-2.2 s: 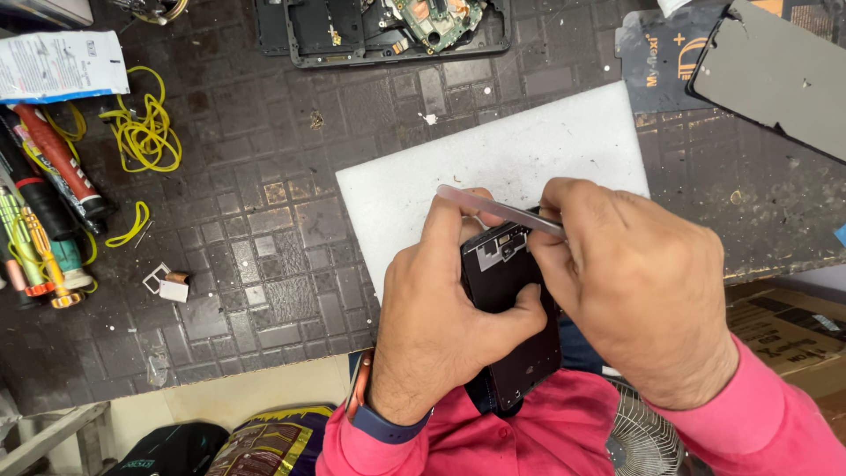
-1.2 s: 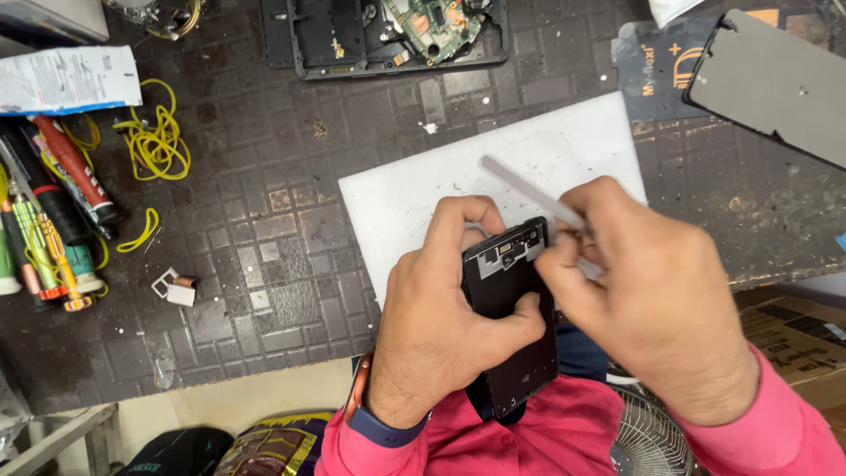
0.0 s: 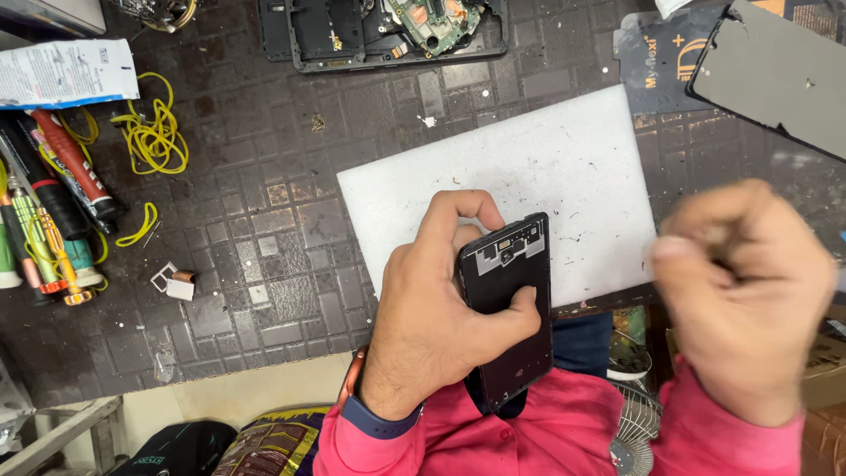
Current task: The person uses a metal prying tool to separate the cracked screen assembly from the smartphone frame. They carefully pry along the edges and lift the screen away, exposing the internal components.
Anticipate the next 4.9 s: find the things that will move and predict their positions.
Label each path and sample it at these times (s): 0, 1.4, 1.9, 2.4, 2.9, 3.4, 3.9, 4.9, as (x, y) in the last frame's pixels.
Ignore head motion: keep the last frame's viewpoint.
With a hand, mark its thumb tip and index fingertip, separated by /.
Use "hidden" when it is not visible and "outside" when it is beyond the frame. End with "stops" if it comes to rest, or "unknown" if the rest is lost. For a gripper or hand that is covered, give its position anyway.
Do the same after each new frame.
black smartphone frame: (506, 312) (404, 352) (414, 356) (454, 368) (465, 373) (451, 361) (448, 361) (457, 345)
metal tweezers (prying tool): hidden (633, 239) (588, 266) (565, 255) (542, 246) (596, 211) (653, 242) (768, 281)
left hand: (527, 290)/(491, 221) (499, 345)/(484, 246) (510, 347)/(494, 253) (519, 345)/(529, 257) (528, 336)/(527, 250) (546, 349)/(514, 249) (550, 348)/(516, 255) (550, 318)/(506, 233)
right hand: (652, 246)/(679, 250) (600, 278)/(585, 285) (551, 285)/(556, 272) (541, 281)/(561, 278) (530, 275)/(559, 284) (606, 250)/(589, 275) (633, 271)/(602, 279) (672, 269)/(655, 267)

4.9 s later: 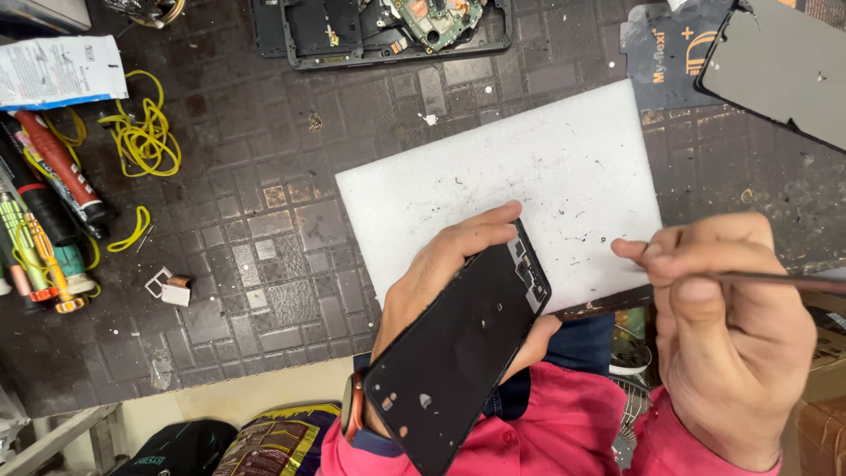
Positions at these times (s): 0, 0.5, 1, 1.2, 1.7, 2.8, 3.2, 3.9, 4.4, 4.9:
black smartphone frame: (457, 348) (451, 339) (451, 336) (451, 334) (446, 339) (462, 351) (473, 368) (476, 373) (469, 370) (465, 363)
metal tweezers (prying tool): (780, 282) (663, 327) (623, 350) (617, 355) (625, 351) (741, 292) (599, 259) (585, 237) (575, 233) (687, 212)
left hand: (552, 319)/(508, 232) (552, 317)/(503, 231) (546, 312)/(502, 229) (544, 312)/(501, 226) (547, 313)/(501, 229) (548, 323)/(509, 253) (550, 328)/(519, 260) (546, 329)/(511, 261) (541, 328)/(508, 263) (547, 324)/(503, 258)
right hand: (680, 269)/(661, 266) (582, 289)/(608, 280) (559, 300)/(584, 294) (552, 293)/(579, 289) (558, 291)/(589, 295) (635, 272)/(635, 273) (558, 283)/(570, 258) (552, 274)/(574, 272) (550, 271)/(574, 263) (649, 249)/(625, 253)

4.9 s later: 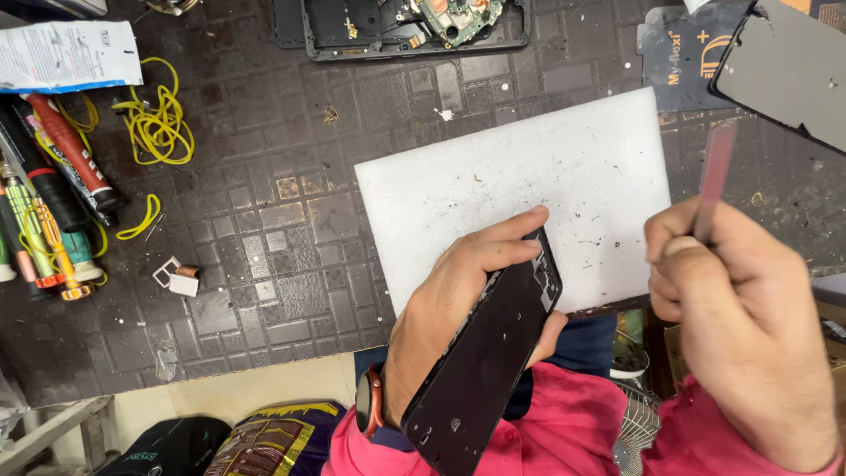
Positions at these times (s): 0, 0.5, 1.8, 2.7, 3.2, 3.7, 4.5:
black smartphone frame: (482, 354) (482, 356) (486, 356) (471, 343) (472, 330) stops
metal tweezers (prying tool): (707, 209) (604, 249) (605, 226) (679, 207) (677, 320) (650, 348) (634, 341)
left hand: (564, 318)/(524, 250) (565, 318)/(526, 252) (569, 317)/(530, 250) (570, 328)/(519, 233) stops
right hand: (667, 245)/(642, 249) (567, 273)/(575, 254) (580, 271)/(586, 261) (666, 240)/(637, 228) (627, 287)/(659, 273) (626, 339)/(654, 324) (606, 307)/(632, 315)

